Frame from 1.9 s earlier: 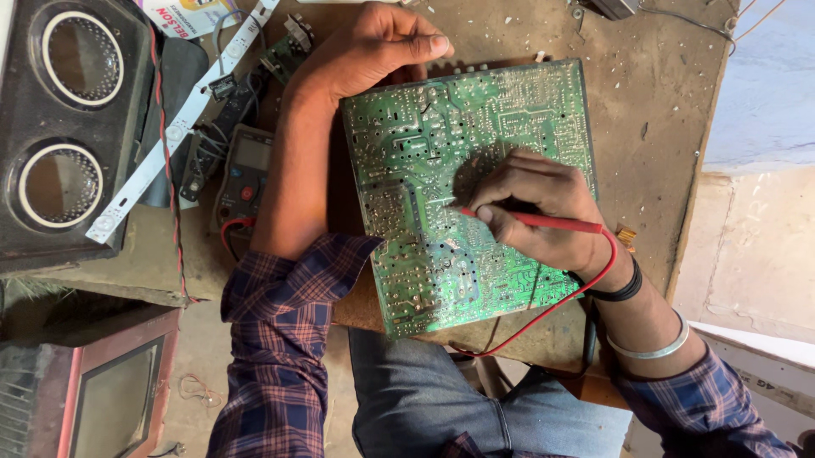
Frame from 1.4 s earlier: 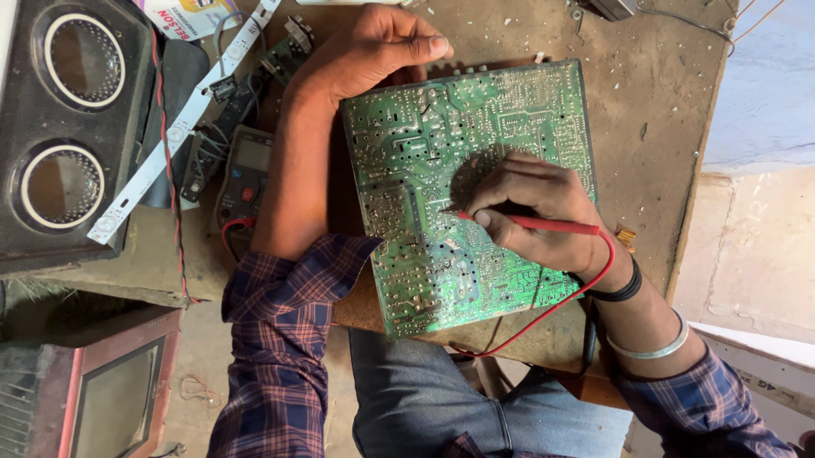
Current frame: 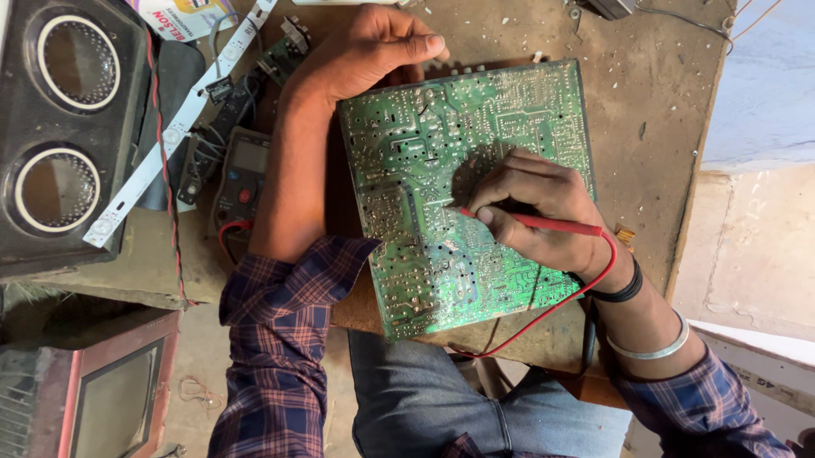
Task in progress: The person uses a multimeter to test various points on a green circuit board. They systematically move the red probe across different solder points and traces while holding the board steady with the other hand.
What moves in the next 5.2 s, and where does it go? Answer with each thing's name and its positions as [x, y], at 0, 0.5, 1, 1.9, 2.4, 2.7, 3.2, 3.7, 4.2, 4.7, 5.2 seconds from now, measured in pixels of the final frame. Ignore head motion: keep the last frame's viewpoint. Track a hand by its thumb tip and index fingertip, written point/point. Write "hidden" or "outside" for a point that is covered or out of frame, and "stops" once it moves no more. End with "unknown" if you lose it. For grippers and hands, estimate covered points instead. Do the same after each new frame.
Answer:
red multimeter probe: [531, 221] [531, 220] [537, 213] [541, 221] [541, 221] [540, 217] [541, 217] [540, 219] [540, 219] [556, 214] [551, 212]
right hand: [481, 216]/[480, 209] [479, 214]/[476, 209] [485, 201]/[487, 195] [487, 222]/[486, 211] [484, 223]/[486, 211] [480, 213]/[487, 203] [482, 210]/[491, 204] [478, 214]/[485, 206] [480, 215]/[489, 206] [492, 204]/[504, 208] [492, 200]/[494, 205]

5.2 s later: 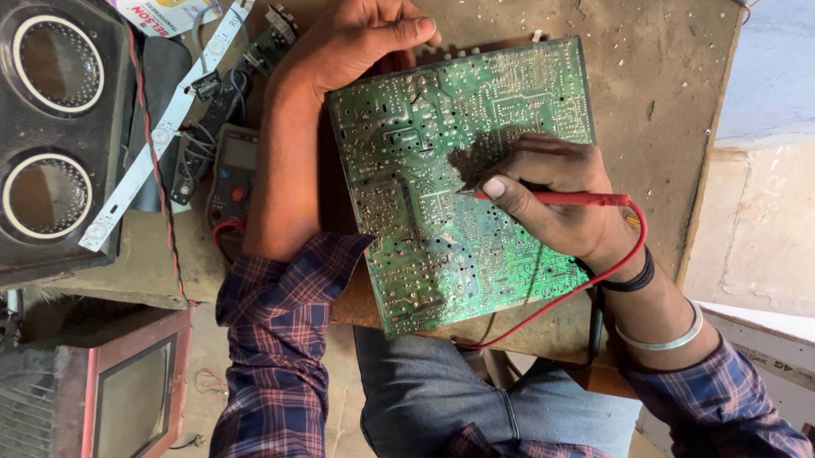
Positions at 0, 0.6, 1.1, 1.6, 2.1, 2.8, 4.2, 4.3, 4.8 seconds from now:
right hand: [487, 187]/[490, 191] [481, 199]/[497, 202] [479, 200]/[497, 201] [481, 198]/[499, 198] [481, 198]/[502, 199] [491, 187]/[507, 194] stops

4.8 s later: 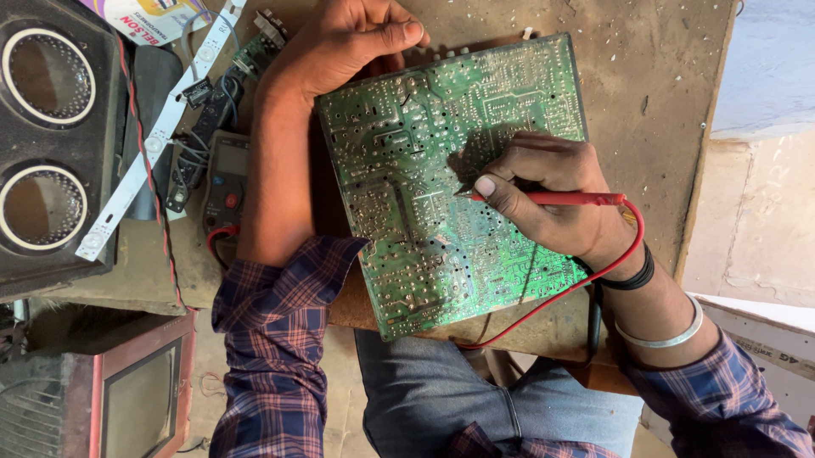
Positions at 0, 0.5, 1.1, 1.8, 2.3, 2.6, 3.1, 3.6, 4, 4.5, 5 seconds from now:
red multimeter probe: [545, 198] [545, 198] [543, 198] [577, 156] [572, 158] stops
left hand: [416, 35]/[410, 42] [415, 35]/[407, 47] [413, 36]/[411, 44] [409, 31]/[409, 42] [410, 34]/[407, 48] [410, 33]/[407, 46] [410, 34]/[406, 48] [410, 33]/[399, 48] [407, 32]/[361, 43] stops
right hand: [479, 186]/[495, 192] [481, 185]/[495, 192] [479, 186]/[495, 192] [531, 122]/[535, 149] [524, 119]/[531, 155] [523, 120]/[529, 154] [518, 122]/[527, 155] [515, 125]/[527, 153] stops

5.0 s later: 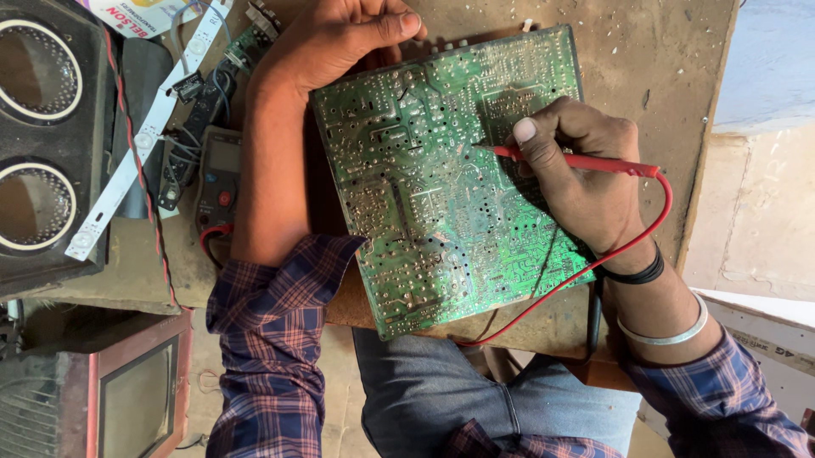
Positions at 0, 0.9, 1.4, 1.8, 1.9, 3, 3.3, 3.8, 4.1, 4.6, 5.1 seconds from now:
red multimeter probe: [572, 160] [570, 160] [570, 160] [570, 161] [570, 161] [570, 162] [569, 162] [571, 161] [571, 161] [569, 161] [548, 167]
left hand: [405, 26]/[359, 35] [406, 24]/[362, 34] [411, 27]/[377, 43] [413, 28]/[407, 39] [413, 24]/[400, 40] [414, 31]/[411, 40] [410, 30]/[409, 41] [413, 26]/[404, 41] [412, 27]/[399, 44] [412, 26]/[408, 41] [413, 26]/[410, 39]
right hand: [520, 125]/[526, 152] [519, 123]/[527, 152] [519, 124]/[525, 152] [518, 125]/[524, 153] [517, 125]/[525, 154] [518, 127]/[525, 154] [517, 126]/[525, 155] [519, 126]/[525, 153] [519, 126]/[525, 153] [517, 127]/[525, 153] [497, 156]/[506, 143]

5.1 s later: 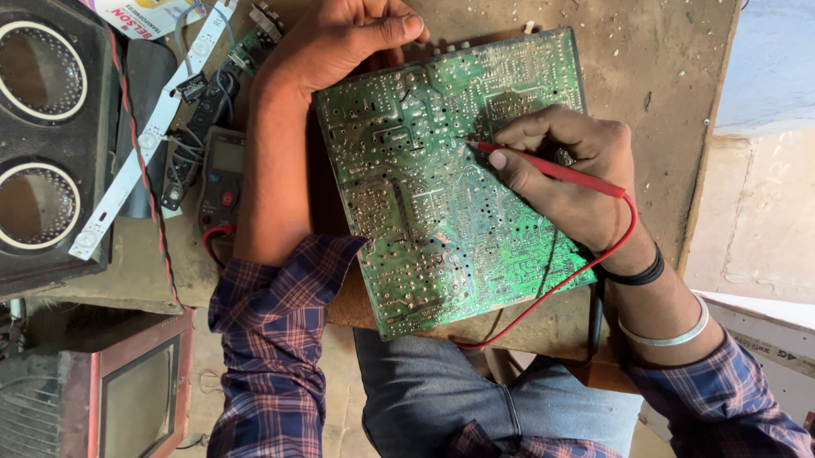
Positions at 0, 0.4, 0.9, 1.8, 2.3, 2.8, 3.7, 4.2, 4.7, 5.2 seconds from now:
red multimeter probe: [548, 168] [554, 167] [554, 167] [555, 168] [554, 168] [560, 162] [547, 149] stops
left hand: [414, 28]/[411, 41] [411, 28]/[372, 42] [412, 28]/[370, 40] [415, 30]/[408, 43] [417, 30]/[398, 45] [418, 31]/[416, 42] stops
right hand: [497, 157]/[506, 144] [504, 150]/[510, 143] [503, 151]/[511, 145] [504, 150]/[511, 145] [503, 152]/[511, 146] [512, 142]/[516, 137] [507, 140]/[512, 117] [509, 141]/[513, 118] [508, 143]/[510, 122] [505, 144]/[507, 123]

